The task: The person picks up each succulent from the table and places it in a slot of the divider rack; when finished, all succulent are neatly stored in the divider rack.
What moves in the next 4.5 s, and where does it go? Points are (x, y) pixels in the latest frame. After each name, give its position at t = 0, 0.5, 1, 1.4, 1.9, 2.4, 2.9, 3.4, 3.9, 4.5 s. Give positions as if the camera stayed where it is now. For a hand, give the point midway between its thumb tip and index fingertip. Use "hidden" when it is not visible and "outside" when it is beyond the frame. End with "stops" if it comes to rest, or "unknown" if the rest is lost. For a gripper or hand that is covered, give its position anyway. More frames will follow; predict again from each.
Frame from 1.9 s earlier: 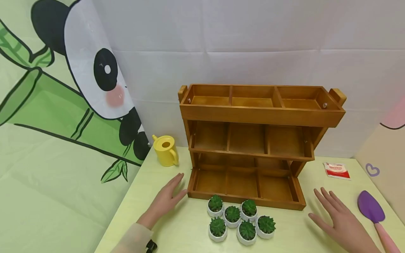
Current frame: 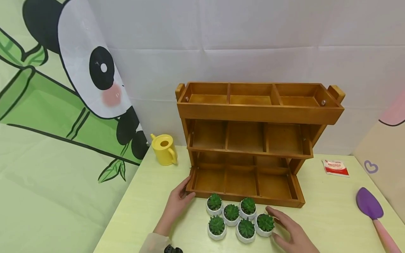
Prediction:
green succulent in white pot: (265, 225) (265, 225) (265, 224) (265, 224) (265, 224) (265, 225) (267, 221) (271, 211) (274, 197) (277, 185)
right hand: (262, 219) (256, 223) (255, 221) (255, 220) (255, 221) (256, 221) (258, 218) (263, 208) (267, 195) (272, 183)

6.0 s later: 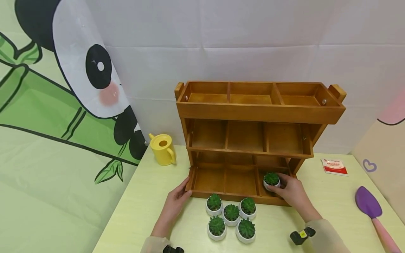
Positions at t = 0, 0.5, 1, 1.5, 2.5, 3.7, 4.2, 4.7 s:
right hand: (265, 181) (264, 182) (266, 183) (266, 183) (273, 184) (265, 201) (252, 215) (248, 225)

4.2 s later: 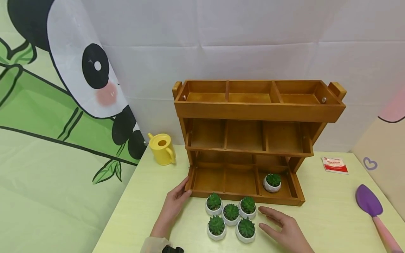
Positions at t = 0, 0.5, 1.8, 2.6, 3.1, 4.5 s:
green succulent in white pot: (246, 231) (246, 231) (243, 234) (242, 235) (242, 234) (246, 213)
right hand: (252, 215) (248, 224) (236, 229) (232, 229) (232, 229) (238, 210)

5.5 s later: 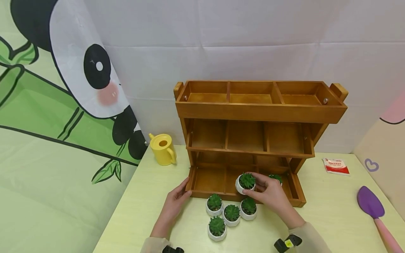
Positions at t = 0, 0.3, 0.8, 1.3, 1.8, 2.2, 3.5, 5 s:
green succulent in white pot: (246, 183) (244, 179) (241, 177) (238, 178) (237, 178) (238, 178) stops
right hand: (239, 182) (238, 177) (234, 175) (231, 177) (230, 177) (230, 178) (236, 179) (248, 199)

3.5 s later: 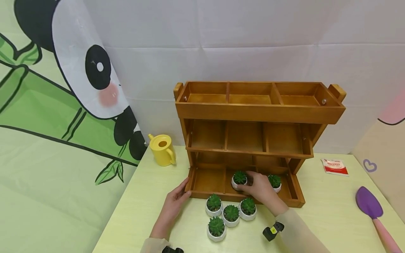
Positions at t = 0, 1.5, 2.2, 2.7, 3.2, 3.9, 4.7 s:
right hand: (235, 179) (248, 200) (246, 207) (244, 209) stops

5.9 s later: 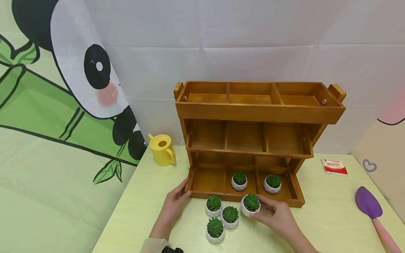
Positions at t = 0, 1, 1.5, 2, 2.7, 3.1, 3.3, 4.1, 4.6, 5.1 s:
green succulent in white pot: (251, 205) (239, 186) (228, 178) (218, 173) (211, 176) (207, 175) (206, 174) (205, 177) (207, 179) (209, 179)
right hand: (247, 204) (235, 186) (223, 177) (214, 173) (205, 176) (202, 175) (201, 174) (200, 177) (202, 180) (203, 181)

